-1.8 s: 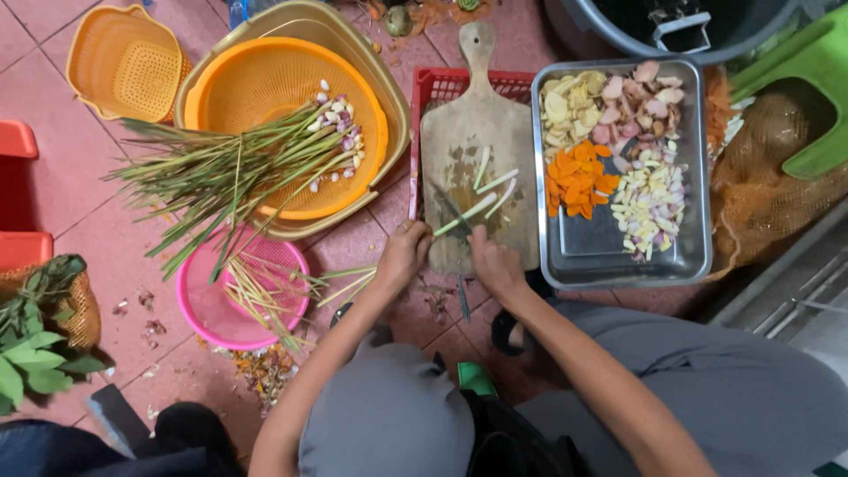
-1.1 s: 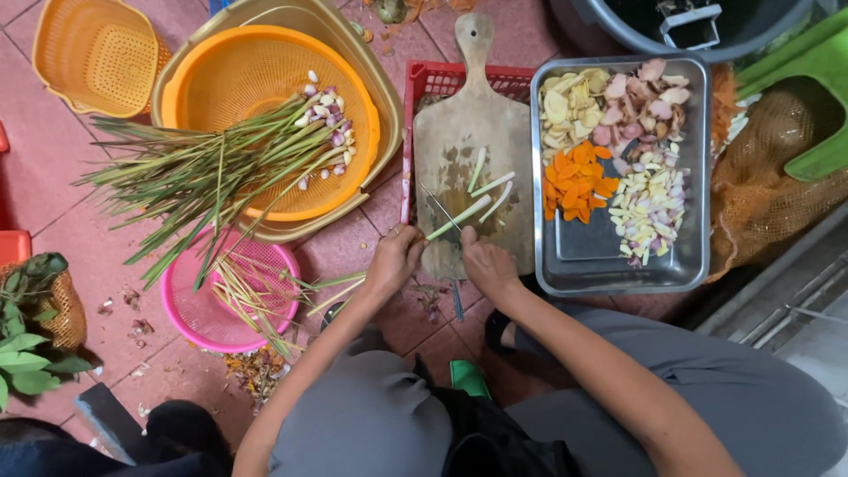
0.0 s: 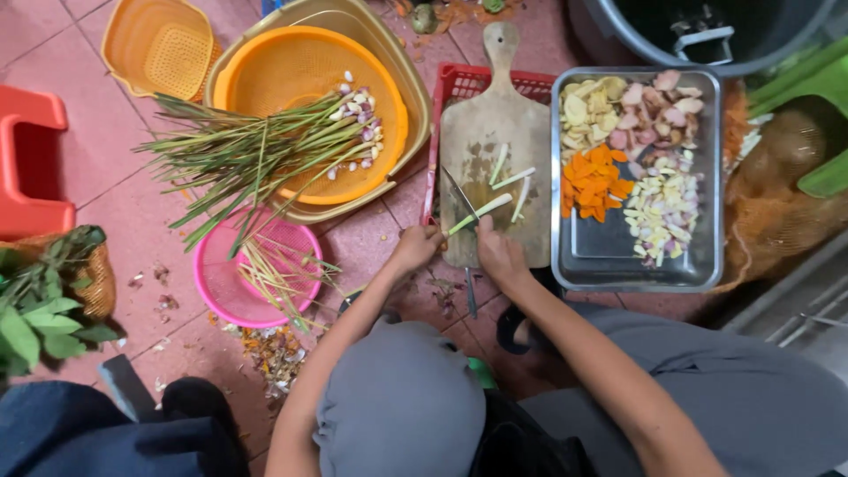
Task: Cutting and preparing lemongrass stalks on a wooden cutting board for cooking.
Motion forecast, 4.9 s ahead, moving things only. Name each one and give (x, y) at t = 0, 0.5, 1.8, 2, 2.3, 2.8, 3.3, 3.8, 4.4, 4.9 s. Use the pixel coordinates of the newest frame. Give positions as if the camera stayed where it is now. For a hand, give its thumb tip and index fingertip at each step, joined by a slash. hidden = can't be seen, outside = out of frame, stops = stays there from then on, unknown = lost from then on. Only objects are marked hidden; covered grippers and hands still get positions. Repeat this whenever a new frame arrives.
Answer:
kitchen knife with yellow handle: (472, 211) (468, 203) (270, 284) (282, 275) (280, 277) (304, 265) (285, 260) (270, 294) (307, 280) (321, 258)
lemongrass stalk: (411, 253) (343, 261) (251, 297) (263, 292) (264, 289) (283, 280) (269, 284) (252, 311) hidden hidden
left hand: (443, 234)/(441, 247) (351, 227)/(364, 230) (258, 304)/(254, 290) (250, 314)/(251, 302) (273, 300)/(273, 290) (268, 308)/(257, 300) (262, 316)/(269, 305) (258, 323)/(246, 307) (228, 321)/(225, 315) (251, 313)/(246, 306)
right hand: (476, 229)/(487, 230) (472, 218)/(483, 218) (263, 316)/(265, 297) (283, 305)/(285, 288) (285, 305)/(283, 292) (304, 291)/(307, 275) (287, 295)/(298, 285) (266, 323)/(285, 310) (315, 296)/(318, 284) (319, 282)/(325, 263)

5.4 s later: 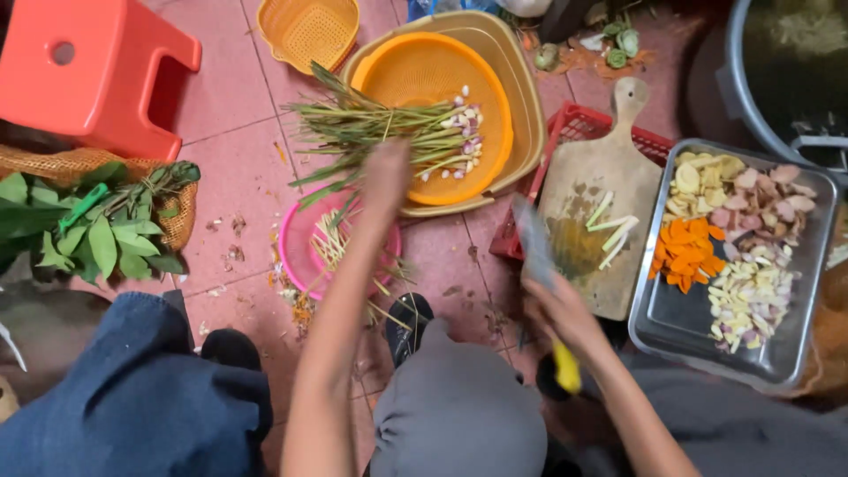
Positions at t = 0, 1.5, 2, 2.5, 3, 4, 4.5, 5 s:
kitchen knife with yellow handle: (546, 289) (585, 276) (572, 254) (567, 254) (560, 248) (572, 238) (555, 269) (562, 187)
lemongrass stalk: hidden (475, 256) (478, 256) (475, 258) (479, 261) (468, 255) (458, 253) (526, 158)
left hand: (402, 156)/(406, 145) (523, 263)/(516, 263) (524, 256)/(514, 255) (519, 262)/(510, 262) (531, 269)/(523, 251) (511, 253)/(503, 255) (486, 249)/(492, 255) (526, 122)/(532, 97)
right hand: (530, 283)/(527, 289) (580, 286)/(588, 295) (568, 267)/(577, 277) (562, 271)/(571, 280) (557, 265)/(565, 272) (572, 255)/(579, 259) (542, 285)/(545, 280) (532, 216)/(537, 212)

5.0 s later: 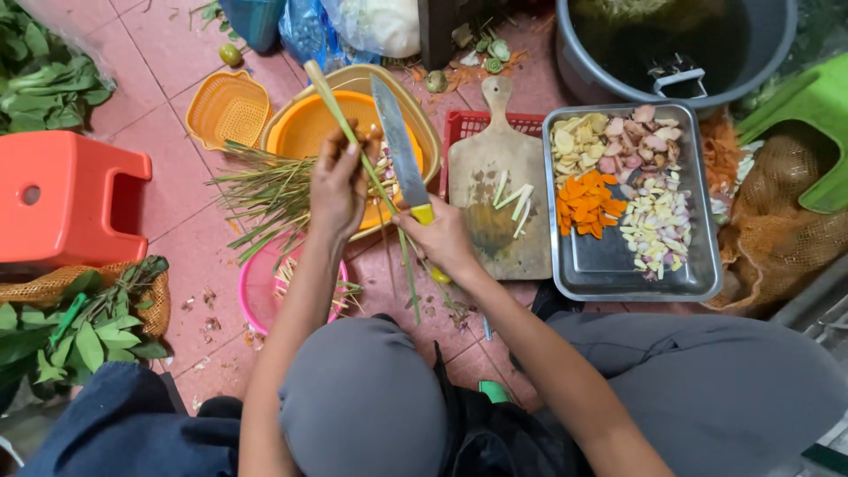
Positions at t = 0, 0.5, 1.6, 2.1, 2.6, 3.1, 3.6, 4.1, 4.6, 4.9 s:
kitchen knife with yellow handle: (411, 183) (460, 191) (301, 177) (304, 145) (315, 256) (532, 237) (485, 227) (488, 232) (483, 227) (481, 224)
lemongrass stalk: (370, 172) (439, 196) (274, 187) (228, 296) (170, 294) (403, 245) (424, 247) (432, 253) (359, 266) (286, 320)
left hand: (353, 145)/(353, 124) (288, 209)/(293, 210) (293, 267)/(282, 247) (238, 296)/(238, 295) (193, 302)/(187, 296) (407, 247)/(407, 242) (437, 251)/(436, 245) (442, 253)/(438, 253) (383, 262)/(383, 259) (289, 310)/(290, 305)
right hand: (396, 216)/(402, 211) (444, 224)/(448, 220) (301, 220)/(306, 211) (303, 184)/(312, 190) (316, 278)/(329, 278) (529, 255)/(540, 244) (485, 242)/(501, 245) (489, 250)/(504, 253) (486, 247)/(494, 246) (482, 235)/(497, 232)

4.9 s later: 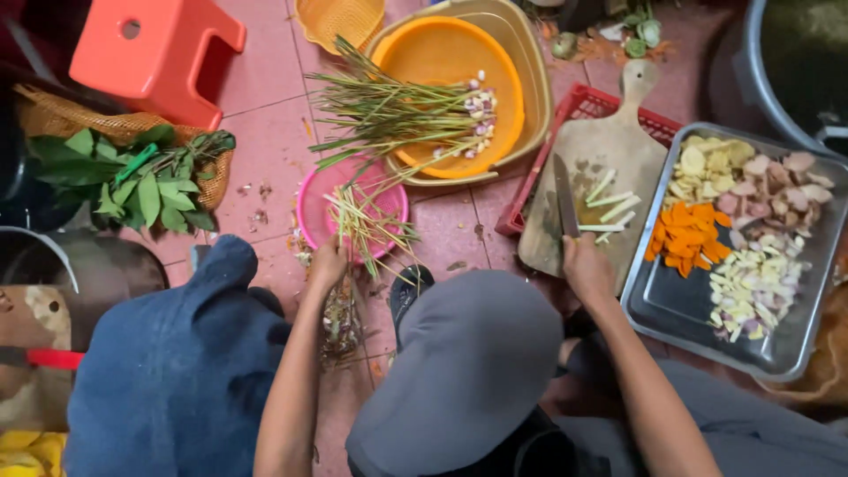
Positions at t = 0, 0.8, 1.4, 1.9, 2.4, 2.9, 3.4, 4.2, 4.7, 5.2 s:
kitchen knife with yellow handle: (570, 225) (627, 256) (591, 193) (547, 193) (583, 205) (588, 236) (587, 259) (576, 225) (563, 225) (582, 199)
lemongrass stalk: hidden hidden (446, 236) (455, 211) (429, 231) (309, 262) (450, 235) (483, 234) (480, 237) (436, 207)
left hand: (346, 243)/(348, 238) (431, 155)/(433, 145) (448, 237)/(452, 233) (463, 211)/(468, 212) (461, 234)/(460, 228) (320, 229)/(319, 231) (448, 237)/(454, 225) (490, 234)/(493, 231) (493, 238)/(495, 231) (439, 209)/(439, 201)
right hand: (567, 238)/(583, 239) (625, 268)/(611, 281) (552, 221)/(567, 210) (525, 223)/(526, 223) (555, 221)/(544, 230) (574, 245)/(563, 245) (586, 278)/(595, 281) (569, 244)/(583, 251) (556, 244)/(568, 253) (580, 220)/(593, 211)

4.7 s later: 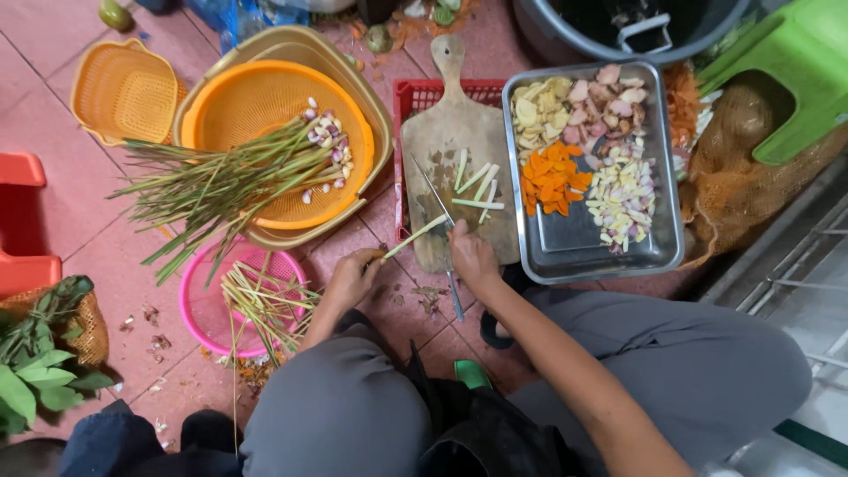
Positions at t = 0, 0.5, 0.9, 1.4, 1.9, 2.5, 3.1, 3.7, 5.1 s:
kitchen knife with yellow handle: (445, 213) (445, 187) (431, 152) (443, 235) (438, 213) (429, 214) (427, 206) (434, 219) (429, 198)
lemongrass stalk: (371, 266) (299, 272) (309, 272) (352, 258) (386, 247) (383, 251) (383, 244) (379, 239) (370, 242)
left hand: (382, 261)/(382, 254) (304, 271)/(303, 262) (309, 271)/(313, 263) (360, 251)/(360, 243) (401, 245)/(398, 238) (406, 241)/(403, 238) (416, 220)/(410, 213) (412, 211)/(407, 205) (402, 226)/(410, 216)
right hand: (448, 234)/(462, 236) (452, 207)/(459, 192) (442, 177)/(448, 166) (447, 265)/(458, 252) (446, 231)/(456, 229) (441, 231)/(446, 231) (436, 220)/(442, 220) (447, 238)/(451, 235) (420, 227)/(428, 218)

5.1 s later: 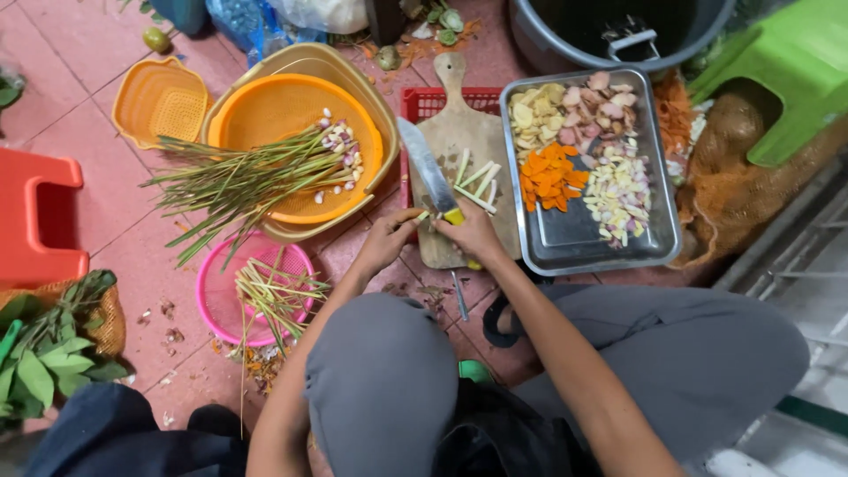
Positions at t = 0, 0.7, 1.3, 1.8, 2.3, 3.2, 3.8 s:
kitchen knife with yellow handle: (441, 196) (436, 158) (495, 178) (534, 256) (524, 252) (512, 260) (496, 249)
lemongrass stalk: (384, 235) (312, 290) (250, 331) stops
left hand: (415, 222)/(422, 214) (326, 244)/(328, 228) (269, 239)/(258, 219) (330, 192)/(328, 186) (325, 197)/(326, 200) (311, 195)/(306, 187) (270, 178)/(266, 168)
right hand: (432, 223)/(440, 215) (429, 185)/(442, 188) (484, 200)/(501, 183) (528, 264)/(530, 263) (519, 258)/(520, 257) (507, 269)/(507, 270) (488, 268)/(496, 272)

